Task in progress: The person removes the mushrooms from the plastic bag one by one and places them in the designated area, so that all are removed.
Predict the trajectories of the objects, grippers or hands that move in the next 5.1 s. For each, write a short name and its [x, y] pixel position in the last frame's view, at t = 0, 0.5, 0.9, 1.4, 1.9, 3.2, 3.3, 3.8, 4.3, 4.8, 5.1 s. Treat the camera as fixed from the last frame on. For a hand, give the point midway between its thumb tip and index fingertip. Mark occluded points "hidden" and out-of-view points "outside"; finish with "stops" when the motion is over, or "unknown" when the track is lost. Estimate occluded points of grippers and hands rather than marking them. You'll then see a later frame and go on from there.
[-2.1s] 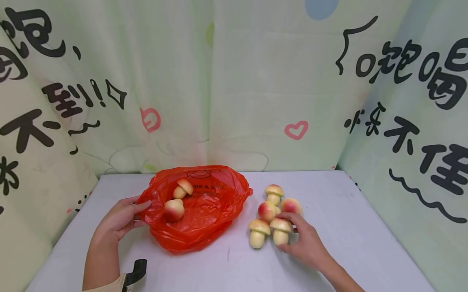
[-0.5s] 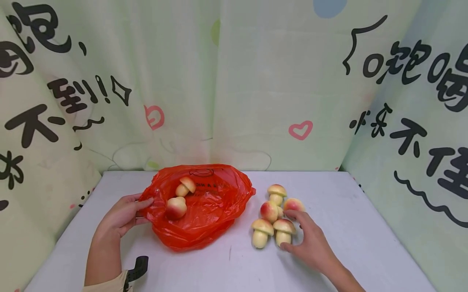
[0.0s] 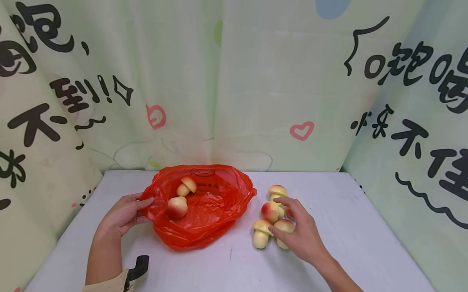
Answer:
right hand: [277, 212] [253, 200] [235, 195] [217, 192] [206, 192] [185, 194] [184, 195] [181, 197] [181, 202] stops

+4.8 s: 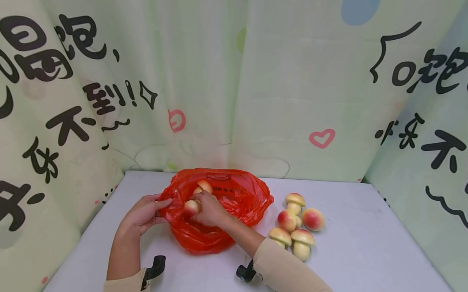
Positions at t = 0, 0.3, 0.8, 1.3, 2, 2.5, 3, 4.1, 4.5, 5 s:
toy mushroom with red and cream cap: [192, 208] [192, 208] [193, 209] [194, 209] [196, 208] [198, 208] [202, 209] [214, 212] [222, 214] [235, 222]
right hand: [197, 207] [197, 207] [198, 207] [199, 208] [201, 208] [203, 208] [207, 207] [219, 211] [227, 213] [240, 220]

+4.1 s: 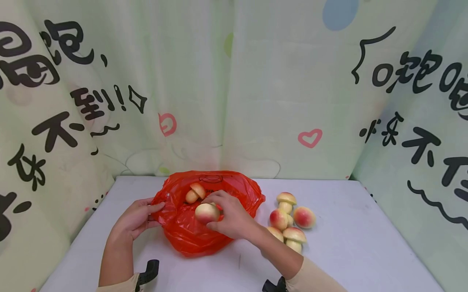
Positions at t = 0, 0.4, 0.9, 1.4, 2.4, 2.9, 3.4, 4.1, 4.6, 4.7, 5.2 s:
toy mushroom with red and cream cap: [207, 213] [215, 215] [228, 222] [239, 231] [251, 247] stops
right hand: [212, 212] [220, 213] [232, 220] [243, 230] [252, 245] [255, 248] [256, 248] [255, 248] [254, 245] stops

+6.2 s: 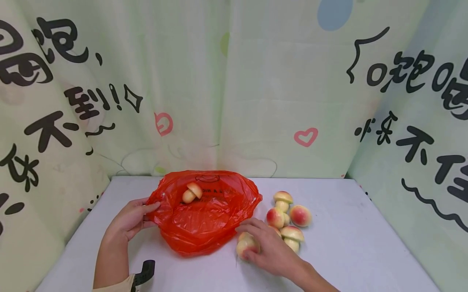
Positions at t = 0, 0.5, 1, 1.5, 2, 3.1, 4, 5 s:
right hand: [245, 239] [239, 224] [229, 205] [224, 199] [219, 194] [207, 192] [200, 188] [194, 189]

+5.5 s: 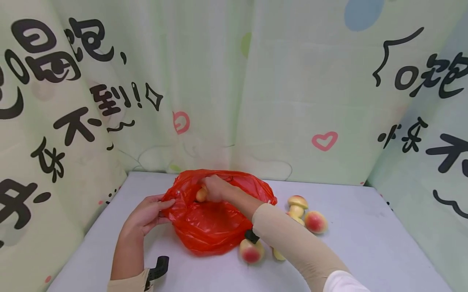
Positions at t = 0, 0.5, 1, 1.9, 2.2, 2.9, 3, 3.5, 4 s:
toy mushroom with red and cream cap: [202, 194] [203, 194] [202, 195] [212, 205] [218, 211] [245, 234] [250, 240] [271, 269] [277, 273]
right hand: [206, 190] [211, 190] [208, 191] [219, 200] [225, 207] [251, 231] [256, 238] [276, 265] [283, 270]

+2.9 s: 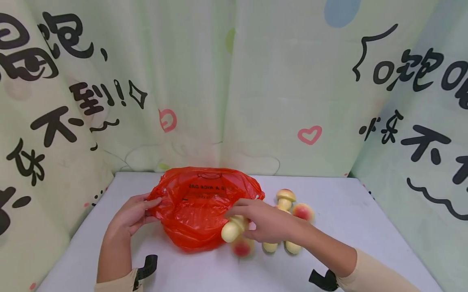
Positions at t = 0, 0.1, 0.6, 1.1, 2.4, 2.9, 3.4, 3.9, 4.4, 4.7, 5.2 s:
toy mushroom with red and cream cap: [243, 247] [243, 247] [243, 247] [243, 247] [243, 247] [243, 247] [243, 247] [239, 244] [240, 245] [246, 247] [258, 248]
toy mushroom with red and cream cap: [234, 229] [240, 234] [261, 260] [267, 264] [268, 266] stops
right hand: [240, 225] [245, 232] [265, 256] [272, 261] [267, 259] [254, 240] [245, 234] [243, 241] [244, 242] [248, 244] [260, 246]

